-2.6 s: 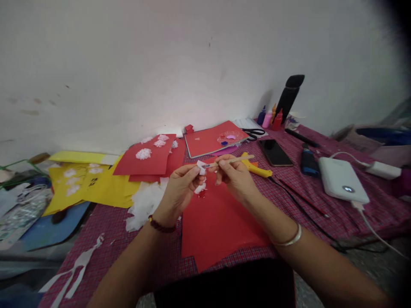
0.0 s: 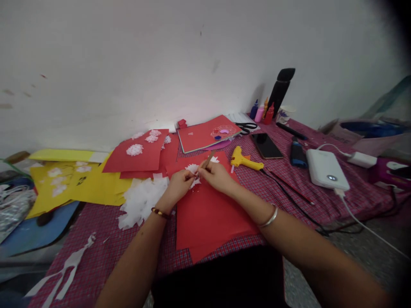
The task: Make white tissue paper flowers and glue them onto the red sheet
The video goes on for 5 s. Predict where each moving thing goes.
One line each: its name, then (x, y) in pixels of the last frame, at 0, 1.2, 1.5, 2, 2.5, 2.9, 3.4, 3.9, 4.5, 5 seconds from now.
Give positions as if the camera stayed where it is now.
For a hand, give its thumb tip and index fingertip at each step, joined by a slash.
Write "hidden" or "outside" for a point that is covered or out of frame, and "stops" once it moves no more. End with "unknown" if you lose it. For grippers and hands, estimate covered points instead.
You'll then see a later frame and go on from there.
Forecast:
thin wooden craft tool: (207, 163) (211, 162) (211, 161) (209, 162) (214, 160) (216, 163) (213, 163) (216, 160) (217, 152) (221, 155)
small white tissue piece: hidden hidden hidden hidden (172, 194) (189, 176) (190, 176) (192, 178) (195, 168) (200, 171)
left hand: (193, 179)/(194, 181) (149, 211)/(148, 215) (159, 202)/(159, 196) (173, 215)/(173, 209) (173, 193)/(171, 192) (190, 177)/(188, 177) (189, 178)/(187, 176) (187, 178)/(185, 177) (195, 171)/(196, 174) (198, 183)/(200, 181)
right hand: (199, 170)/(200, 174) (201, 168)/(203, 172) (200, 169)/(202, 173) (200, 169)/(201, 173) (198, 169)/(199, 172) (199, 172)/(197, 172) (198, 172)/(195, 174) (198, 168)/(198, 169) (202, 161)/(201, 165) (207, 160)/(208, 165)

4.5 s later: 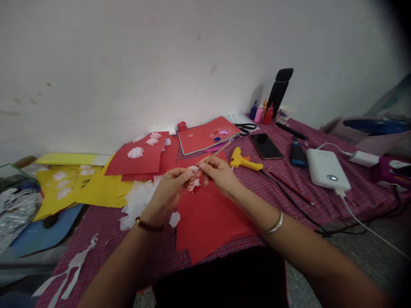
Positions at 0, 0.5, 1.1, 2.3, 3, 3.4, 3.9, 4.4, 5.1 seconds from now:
thin wooden craft tool: (215, 154) (220, 157) (206, 166) (212, 163) (217, 165) (215, 168) (214, 169) (214, 168) (215, 159)
small white tissue piece: (194, 170) (200, 173) (196, 179) hidden hidden hidden hidden hidden hidden
small white tissue piece: (175, 219) (175, 219) (175, 219) (174, 215) (183, 178) (181, 179) (180, 182) (181, 182) (200, 170)
left hand: (193, 173)/(195, 175) (197, 185)/(200, 182) (195, 180)/(194, 183) (176, 217)/(173, 223) (184, 180)/(181, 183) (184, 181)/(180, 185) (182, 183)/(180, 184) (183, 183)/(180, 184) (170, 178)/(168, 180)
right hand: (200, 164)/(199, 167) (206, 162)/(207, 167) (199, 174)/(200, 177) (200, 170)/(202, 173) (199, 170)/(197, 173) (197, 175)/(194, 177) (195, 176)/(193, 179) (193, 173)/(191, 180) (203, 161)/(203, 168)

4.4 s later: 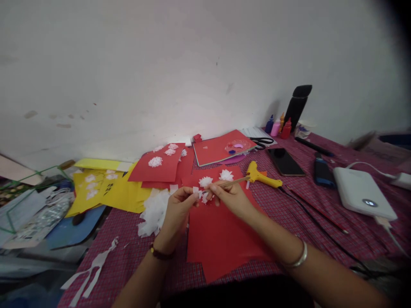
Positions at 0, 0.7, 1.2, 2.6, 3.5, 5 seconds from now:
thin wooden craft tool: (231, 182) (232, 173) (227, 175) (232, 171) (227, 173) (225, 177)
small white tissue piece: (198, 193) (217, 183) (210, 193) (213, 188) (211, 190) hidden
left hand: (199, 195)/(196, 195) (189, 189)/(187, 191) (211, 204)/(208, 200) (208, 192)/(208, 197) (207, 192)/(207, 196) (202, 192)/(201, 195)
right hand: (211, 186)/(208, 193) (220, 174)/(220, 181) (216, 179)/(217, 185) (219, 175)/(221, 180) (216, 182)/(217, 187) (213, 185)/(214, 189)

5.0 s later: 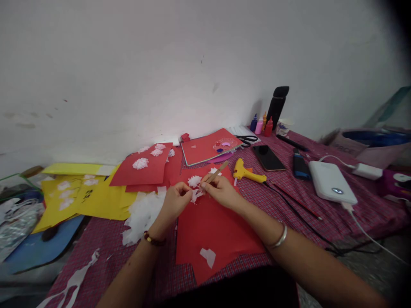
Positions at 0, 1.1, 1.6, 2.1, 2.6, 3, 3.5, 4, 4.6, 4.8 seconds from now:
thin wooden craft tool: (214, 175) (217, 175) (216, 171) (214, 172) (208, 176) (204, 177) (219, 169) (218, 169) (214, 173) (210, 179)
small white tissue piece: (208, 257) (208, 257) (208, 257) (208, 257) (208, 257) (208, 257) (208, 257) (209, 256) (195, 198) (197, 198)
small white tissue piece: (195, 193) (197, 187) (204, 186) (203, 191) (201, 190) (200, 190) hidden hidden hidden hidden
left hand: (192, 192)/(191, 196) (197, 189)/(196, 188) (202, 182)/(204, 182) (198, 194)/(199, 196) (197, 193)/(198, 195) (197, 192)/(198, 195) (198, 208)/(196, 209) (203, 255)/(213, 256) (196, 202)/(194, 198) (197, 200)/(196, 198)
right hand: (202, 184)/(203, 189) (201, 180)/(202, 185) (211, 171)/(208, 177) (207, 179)/(206, 183) (203, 184)/(203, 189) (201, 186)/(201, 190) (212, 172)/(210, 177) (209, 174)/(208, 180) (206, 181)/(202, 187) (203, 189)/(199, 193)

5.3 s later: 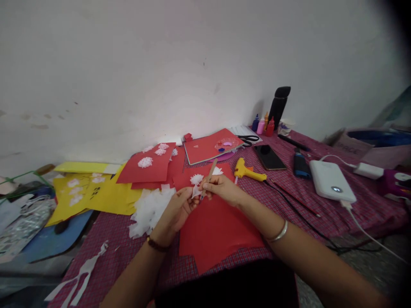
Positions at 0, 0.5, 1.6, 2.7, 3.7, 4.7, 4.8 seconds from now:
left hand: (195, 190)/(196, 193) (194, 192)/(198, 195) (197, 200)/(198, 187) (194, 190)/(195, 188) (199, 195)/(197, 188) (198, 190)/(199, 194) (198, 189)/(199, 194)
right hand: (201, 185)/(201, 191) (205, 178)/(204, 183) (201, 184)/(199, 188) (201, 181)/(203, 183) (204, 177)/(206, 183) (201, 184)/(201, 188) (200, 185)/(199, 189)

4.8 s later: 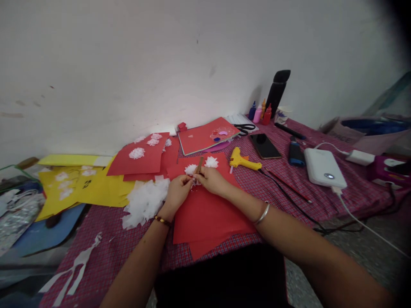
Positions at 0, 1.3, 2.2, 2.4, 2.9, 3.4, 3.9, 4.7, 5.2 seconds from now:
thin wooden craft tool: (200, 167) (208, 164) (210, 161) (210, 161) (210, 160) (210, 164) (208, 165) (217, 156) (211, 160)
small white tissue piece: hidden (165, 215) (189, 181) (189, 182) (190, 180) (190, 181) (193, 182) (199, 169) (198, 179)
left hand: (193, 180)/(193, 184) (162, 227)/(166, 228) (186, 182)/(182, 185) (186, 182)/(183, 185) (188, 181)/(187, 180) (188, 181)/(187, 182) (189, 182)/(188, 185) (194, 174)/(195, 171) (196, 180)/(196, 183)
right hand: (194, 176)/(194, 179) (199, 169)/(201, 174) (198, 165)/(198, 172) (198, 165)/(197, 173) (199, 165)/(196, 168) (195, 171)/(197, 176) (196, 170)/(197, 175) (206, 157)/(204, 162) (201, 167)/(202, 171)

